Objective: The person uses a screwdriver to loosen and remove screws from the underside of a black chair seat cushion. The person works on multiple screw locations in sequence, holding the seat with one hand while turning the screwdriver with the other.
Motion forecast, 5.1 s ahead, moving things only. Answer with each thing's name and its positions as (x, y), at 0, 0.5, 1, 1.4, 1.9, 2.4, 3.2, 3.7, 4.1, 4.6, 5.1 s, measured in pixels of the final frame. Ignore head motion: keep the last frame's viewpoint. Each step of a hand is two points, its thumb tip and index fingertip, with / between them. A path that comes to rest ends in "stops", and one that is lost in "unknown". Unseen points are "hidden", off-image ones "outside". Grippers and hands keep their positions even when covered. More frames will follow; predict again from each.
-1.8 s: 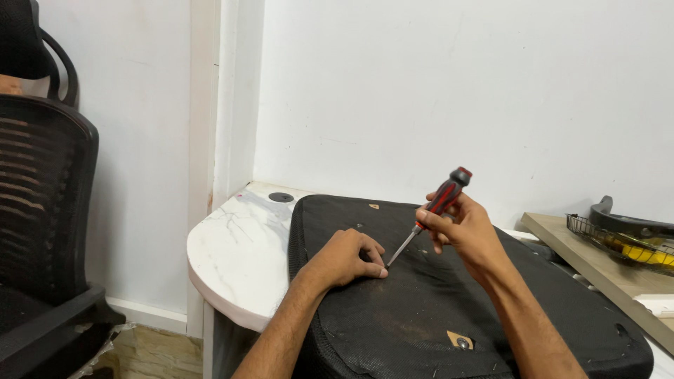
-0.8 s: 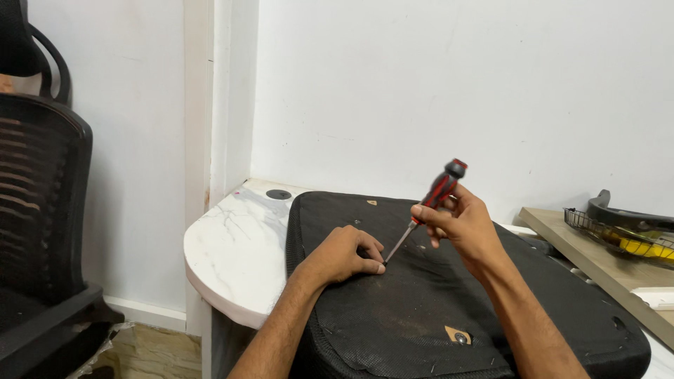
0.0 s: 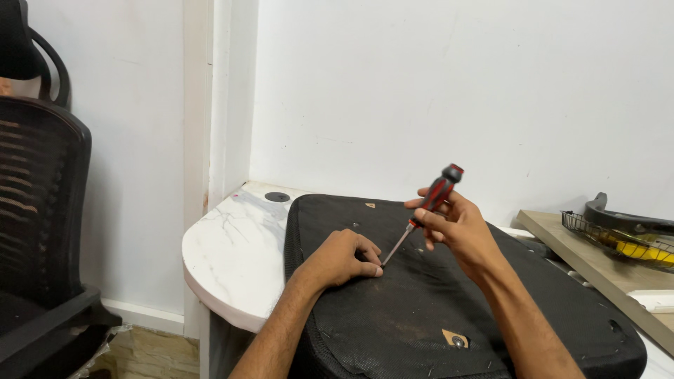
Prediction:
red and black screwdriver: (425, 210) (423, 205) (428, 211) (423, 208) (425, 207) (424, 208) (424, 208) (424, 210) (428, 211) (546, 225) (551, 225)
left hand: (380, 273)/(377, 267) (381, 273)/(377, 267) (381, 274)/(377, 267) (380, 273)/(377, 267) (380, 273)/(378, 267) (381, 274)/(377, 266) (381, 273)/(377, 267) (380, 273)/(377, 267) (380, 274)/(380, 269) (490, 311)/(472, 292) (501, 299)/(488, 297)
right hand: (418, 212)/(420, 197) (415, 213)/(418, 204) (419, 213)/(421, 198) (422, 212)/(420, 194) (415, 212)/(424, 206) (422, 213)/(420, 194) (414, 214)/(424, 209) (421, 215)/(418, 198) (423, 215)/(420, 207) (538, 220)/(545, 219) (541, 223)/(549, 223)

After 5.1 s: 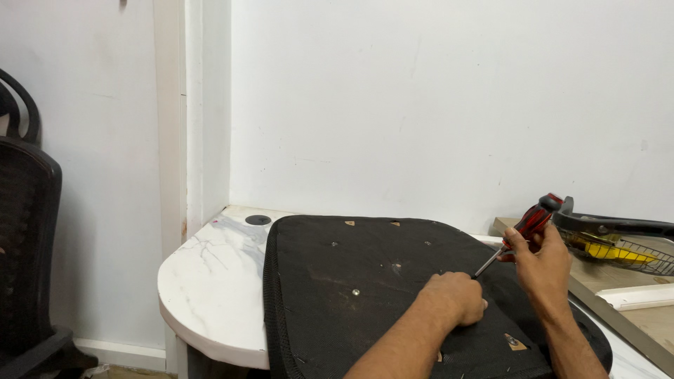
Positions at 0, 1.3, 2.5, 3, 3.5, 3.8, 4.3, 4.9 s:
red and black screwdriver: (520, 233) (492, 227) (462, 220) (464, 221) (466, 221) (464, 220) (462, 219) (468, 219)
black chair seat cushion: (413, 294) (398, 291) (376, 283) stops
left hand: (481, 308)/(470, 307) outside/(477, 307) (427, 278)/(430, 274) (432, 280)/(430, 277) stops
right hand: (511, 231)/(519, 230) (482, 230)/(481, 223) (449, 223)/(453, 214) (447, 226)/(457, 219) (452, 227)/(459, 216) (452, 230)/(457, 220) (450, 226)/(457, 215) (454, 227)/(465, 219)

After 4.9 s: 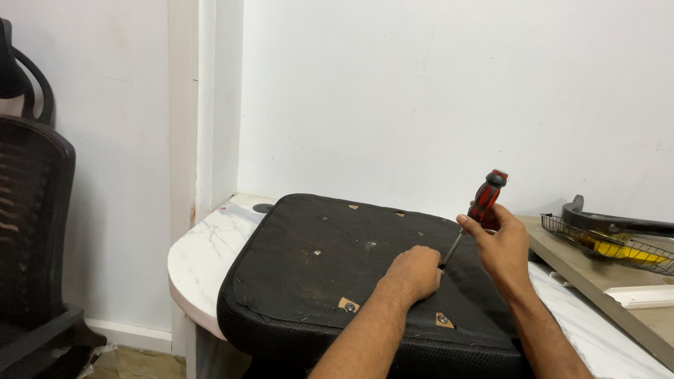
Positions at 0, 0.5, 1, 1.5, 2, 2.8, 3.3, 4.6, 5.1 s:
left hand: (439, 273)/(435, 271) (438, 274)/(435, 272) (438, 274)/(434, 271) (438, 274)/(435, 273) (440, 273)/(435, 271) (439, 273)/(435, 272) (439, 273)/(435, 271) (438, 227)/(436, 226) (436, 274)/(429, 268)

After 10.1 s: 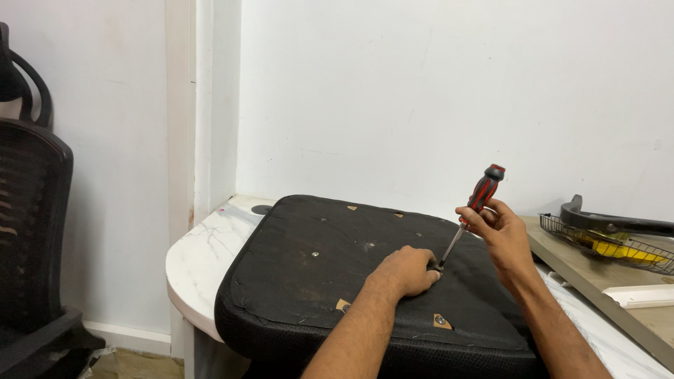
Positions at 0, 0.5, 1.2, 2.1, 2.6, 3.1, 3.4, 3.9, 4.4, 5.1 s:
right hand: (467, 215)/(471, 204) (464, 220)/(469, 206) (468, 215)/(469, 202) (468, 210)/(470, 211) (457, 211)/(456, 196) (462, 216)/(476, 204) (460, 220)/(472, 203) (464, 218)/(467, 202) (466, 219)/(472, 202) (470, 219)/(472, 204)

